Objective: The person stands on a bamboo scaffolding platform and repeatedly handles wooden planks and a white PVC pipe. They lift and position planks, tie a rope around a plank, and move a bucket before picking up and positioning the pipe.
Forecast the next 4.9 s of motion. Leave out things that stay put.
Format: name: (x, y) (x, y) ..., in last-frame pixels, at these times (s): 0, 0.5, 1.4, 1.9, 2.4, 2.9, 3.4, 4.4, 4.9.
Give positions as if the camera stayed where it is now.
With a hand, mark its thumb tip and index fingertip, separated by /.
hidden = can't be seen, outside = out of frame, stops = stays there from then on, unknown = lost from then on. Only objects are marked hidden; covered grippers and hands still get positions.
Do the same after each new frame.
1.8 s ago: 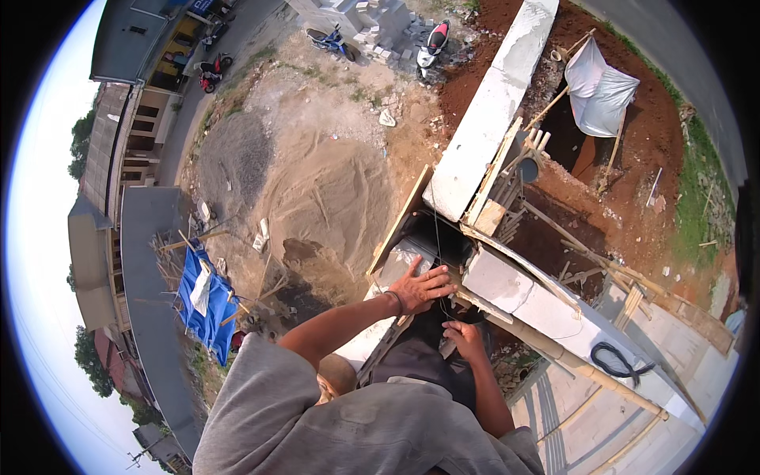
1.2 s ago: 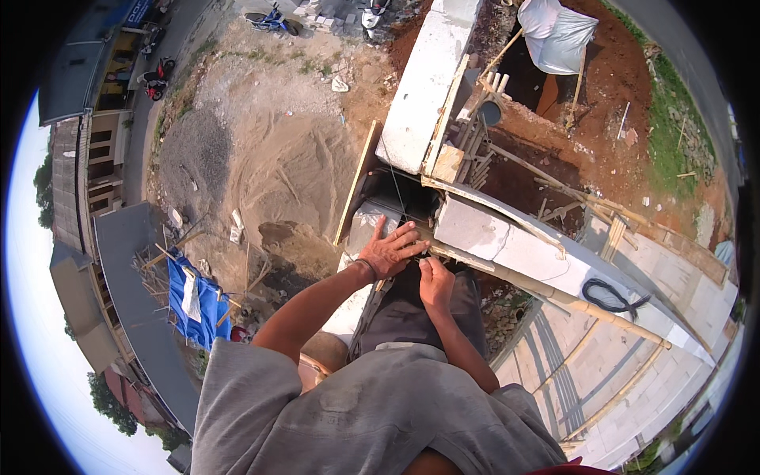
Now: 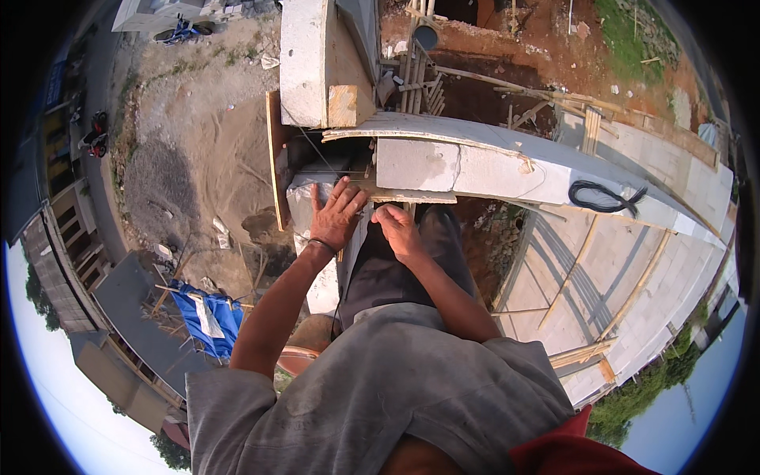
twisted tie wire: (369, 215) (362, 221) (378, 209) (364, 230) (371, 212) (375, 212) (365, 227) (371, 217) (361, 235)
right hand: (377, 210)/(375, 222) (368, 234)/(369, 240) (390, 209)/(385, 217) (367, 238)/(368, 237) (379, 212)/(393, 220) (379, 203)/(379, 196) (371, 234)/(375, 232) (380, 220)/(378, 229) (363, 247)/(364, 246)

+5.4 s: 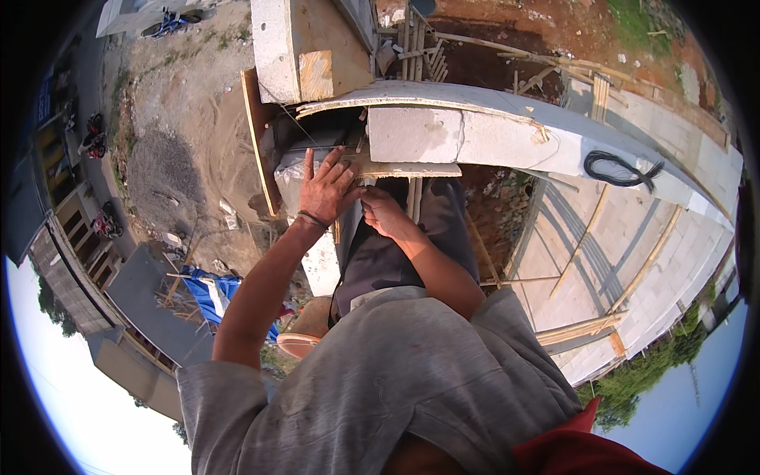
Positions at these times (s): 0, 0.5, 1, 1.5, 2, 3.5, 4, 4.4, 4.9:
twisted tie wire: (360, 194) (368, 196) (358, 202) (374, 185) hidden hidden hidden hidden hidden
left hand: (360, 192)/(358, 165) (358, 203)/(357, 165) (359, 192)/(357, 167) (361, 190)/(357, 170) (367, 184)/(362, 168) (324, 129)/(270, 139) (323, 129)/(268, 138) (345, 169)/(319, 143) (408, 185)/(401, 154)
right hand: (361, 188)/(362, 200) (377, 196)/(374, 207) (358, 202)/(360, 208) (379, 178)/(380, 187) (375, 186)/(381, 186) (392, 182)/(387, 174) (389, 182)/(387, 177) (465, 200)/(468, 192) (569, 154)/(572, 158)

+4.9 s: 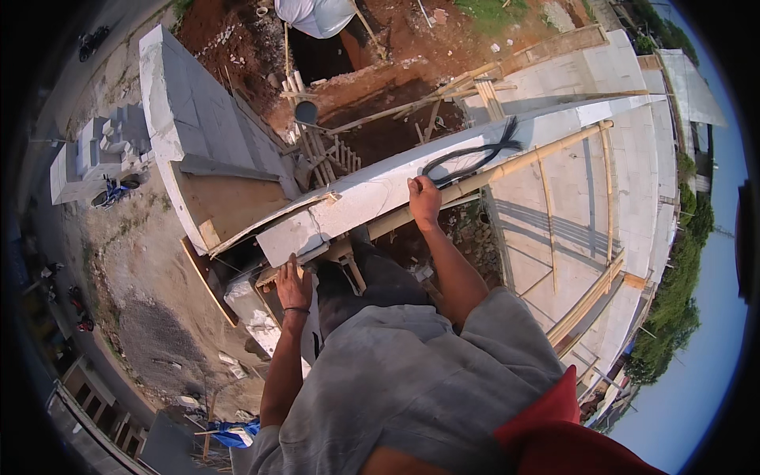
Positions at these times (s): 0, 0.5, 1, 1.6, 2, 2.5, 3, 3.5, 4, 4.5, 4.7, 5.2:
thin tie wire strand: hidden hidden hidden hidden (427, 176) (423, 184) (314, 191) (353, 188) (378, 186) (360, 190) (358, 189) (383, 244)
left hand: (307, 273)/(293, 255) (393, 203)/(391, 197) (419, 182)/(417, 181) (385, 203)/(380, 195) (430, 178)/(429, 182) (419, 175)/(425, 183) (306, 195)/(321, 205) (351, 204)/(358, 206) (377, 197)/(397, 211) (351, 201)/(373, 212) (347, 212)/(368, 222) (376, 279)/(381, 295)
right hand: (413, 182)/(419, 182) (434, 180)/(437, 179) (437, 181)/(440, 178) (435, 183)/(439, 182) (444, 184)/(446, 181) (457, 192)/(462, 176) (457, 183)/(467, 162) (427, 182)/(431, 180) (431, 179)/(432, 178) (420, 212)/(425, 194) (424, 295)/(414, 278) (405, 131)/(384, 140)

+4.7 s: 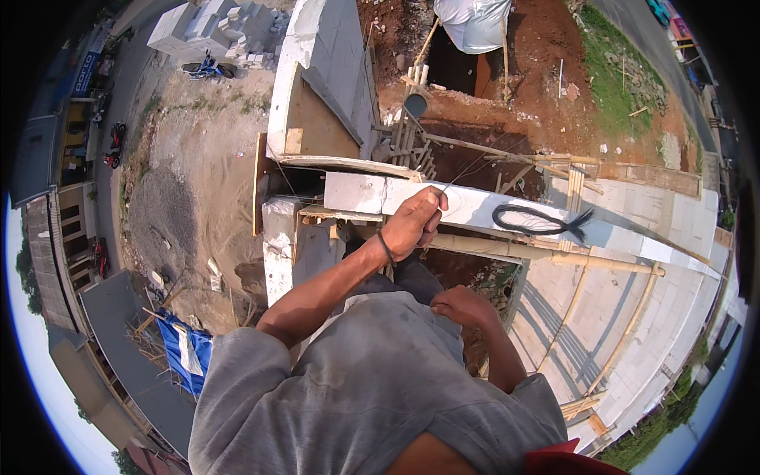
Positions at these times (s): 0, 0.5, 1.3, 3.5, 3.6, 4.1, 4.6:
thin tie wire strand: (451, 182) (448, 236) (413, 209) (364, 195) (386, 179) (378, 180) (385, 161)
left hand: (432, 193)/(442, 213) (423, 261)/(415, 279) (323, 268)/(324, 279) (358, 200)/(350, 211) (382, 183)/(371, 195) (376, 185)/(369, 196) (385, 160)/(377, 168)
right hand: (439, 309)/(438, 291) (520, 157)/(501, 153) (558, 99)/(549, 100) (428, 142)/(406, 114) (399, 144)/(372, 111) (381, 188)/(370, 168) (395, 161)/(387, 154)

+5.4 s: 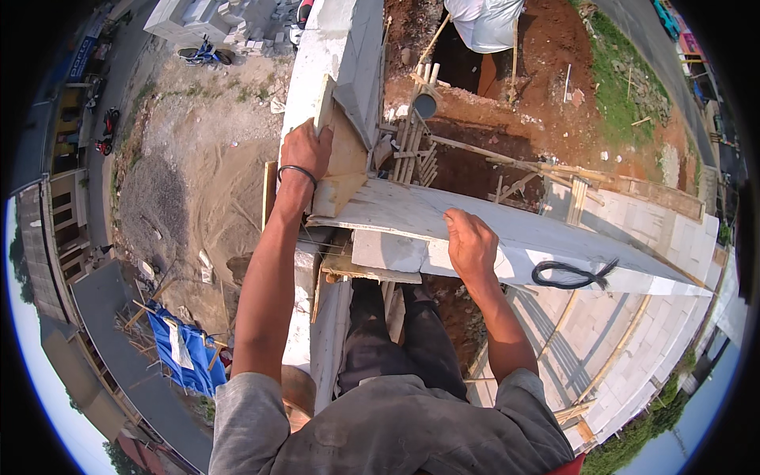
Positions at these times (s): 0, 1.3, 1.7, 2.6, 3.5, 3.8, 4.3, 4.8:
thin tie wire strand: hidden (431, 201) (450, 211) (401, 179) (403, 187) (409, 174) (410, 166) (396, 205)
left hand: (329, 128)/(316, 130) (398, 255)/(405, 231) (399, 260)/(400, 241) (425, 255)/(402, 251) (422, 242)/(426, 234) (431, 244)/(411, 234) (375, 229)/(360, 229) (369, 222)/(376, 220)
right hand: (449, 218)/(452, 212) (450, 217)/(444, 201) (474, 203)/(467, 200) (419, 167)/(414, 167) (417, 161)/(416, 167) (423, 150)/(426, 153) (422, 144)/(426, 143) (418, 194)/(423, 192)

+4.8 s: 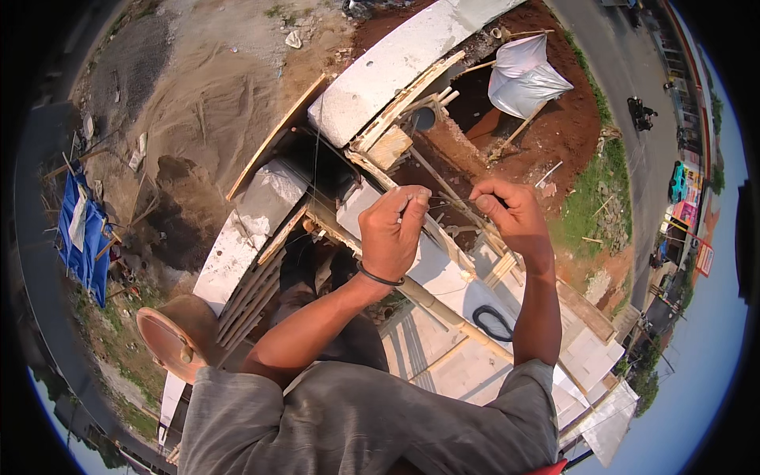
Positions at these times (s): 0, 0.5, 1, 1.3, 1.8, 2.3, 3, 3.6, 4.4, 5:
thin tie wire strand: (454, 196) (472, 192) (474, 170) (459, 173) (434, 185) (386, 167) (364, 168) hidden hidden hidden
left hand: (425, 195)/(425, 197) (455, 193)/(452, 214) (472, 238)/(465, 227) (427, 207)/(425, 193) (401, 235)/(411, 215) (377, 245)/(395, 225) (372, 248)/(387, 238) (373, 251)/(397, 232) (395, 247)/(412, 226) (394, 248)/(406, 228)
right hand: (477, 198)/(476, 199) (495, 191)/(487, 181) (505, 161)/(495, 155) (475, 167)/(470, 164) (462, 178)/(457, 173) (403, 170)/(393, 165) (375, 171)/(369, 169) (384, 176)/(377, 169) (390, 188)/(391, 176) (395, 193)/(389, 184)

